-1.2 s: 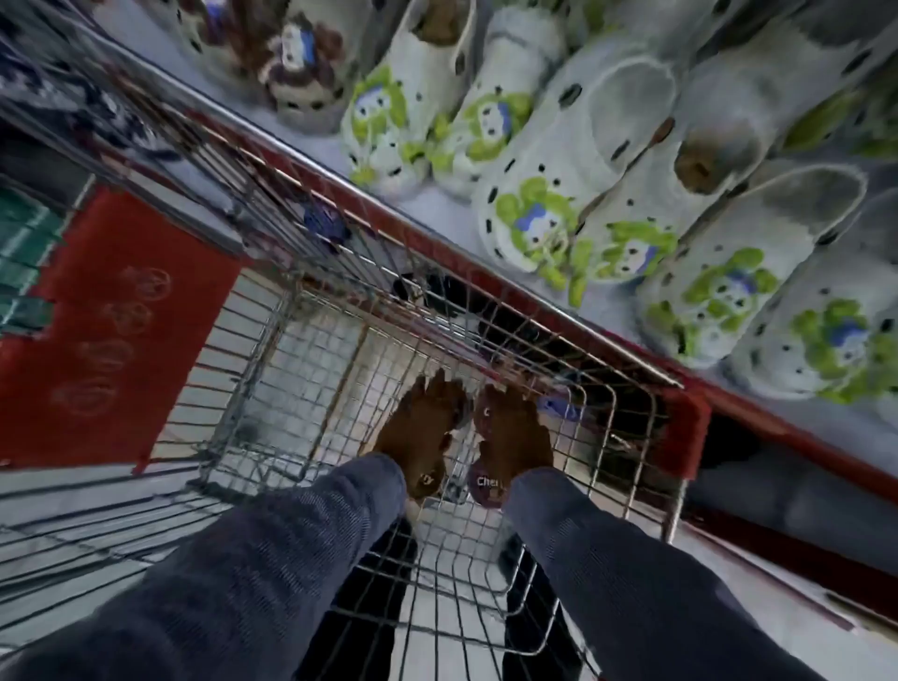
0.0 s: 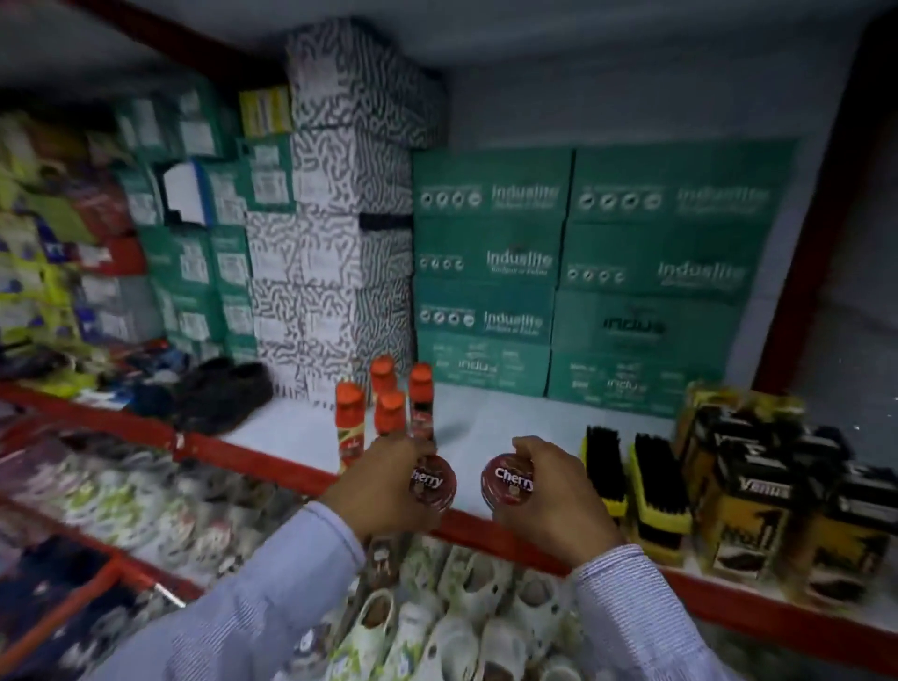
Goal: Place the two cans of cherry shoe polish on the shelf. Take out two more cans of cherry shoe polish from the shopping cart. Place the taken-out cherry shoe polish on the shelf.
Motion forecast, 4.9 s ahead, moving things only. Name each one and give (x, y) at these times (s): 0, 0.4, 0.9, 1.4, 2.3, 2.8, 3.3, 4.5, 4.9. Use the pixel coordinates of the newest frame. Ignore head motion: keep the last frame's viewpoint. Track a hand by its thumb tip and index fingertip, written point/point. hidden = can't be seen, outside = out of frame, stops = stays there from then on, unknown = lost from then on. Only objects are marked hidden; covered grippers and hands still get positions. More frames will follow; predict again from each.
round Cherry shoe polish tin: (431, 482) (473, 441) (476, 447) (468, 452) (468, 452) (468, 452) (468, 452) (475, 446) (472, 443)
round Cherry shoe polish tin: (509, 482) (518, 443) (521, 451) (519, 472) (519, 472) (519, 472) hidden (514, 454) (517, 452)
round Cherry shoe polish tin: outside outside outside outside outside outside (442, 484) (459, 484) (459, 484)
round Cherry shoe polish tin: outside outside outside outside outside outside (508, 489) (517, 497) (517, 497)
left hand: (438, 518)/(437, 463) (479, 459)/(473, 418) (478, 460)/(475, 415) outside outside outside (457, 518)/(448, 442) (489, 448)/(491, 438) (484, 446)/(487, 436)
right hand: (485, 514)/(511, 441) (502, 463)/(529, 423) (511, 464)/(536, 405) outside outside outside (477, 520)/(503, 471) (510, 454)/(506, 454) (513, 456)/(506, 452)

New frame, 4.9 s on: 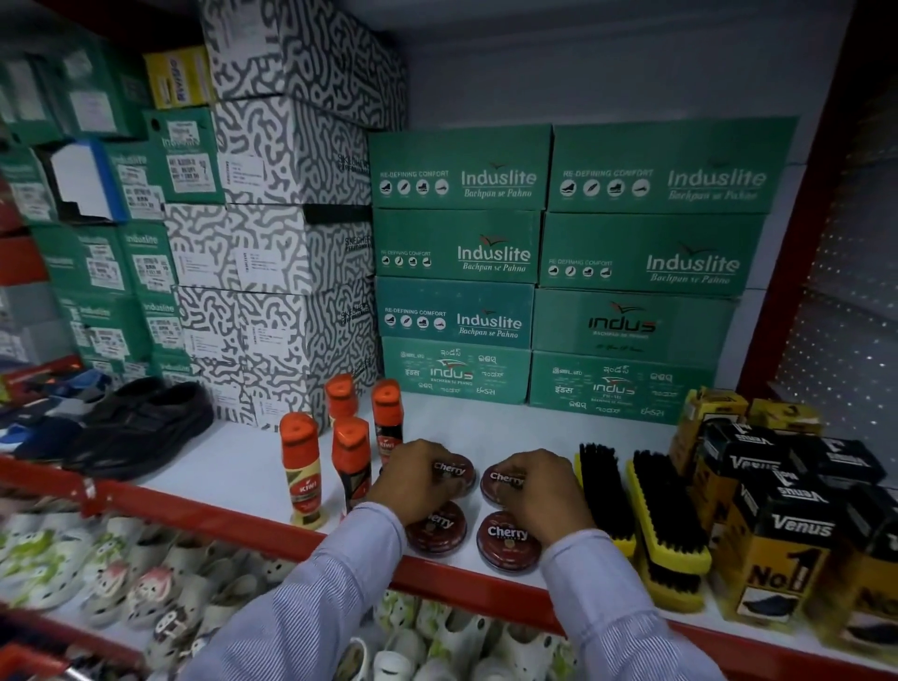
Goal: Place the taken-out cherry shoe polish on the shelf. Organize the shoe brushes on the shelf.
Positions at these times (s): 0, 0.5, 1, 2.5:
yellow shoe brush with black bristles: (669, 508) (669, 508) (669, 508) (657, 493)
left hand: (466, 479)/(467, 465) (463, 537)/(462, 509) (460, 535)/(459, 513) (614, 551)/(624, 508)
right hand: (500, 489)/(492, 485) (479, 549)/(480, 523) (475, 543)/(483, 530) (687, 553)/(648, 502)

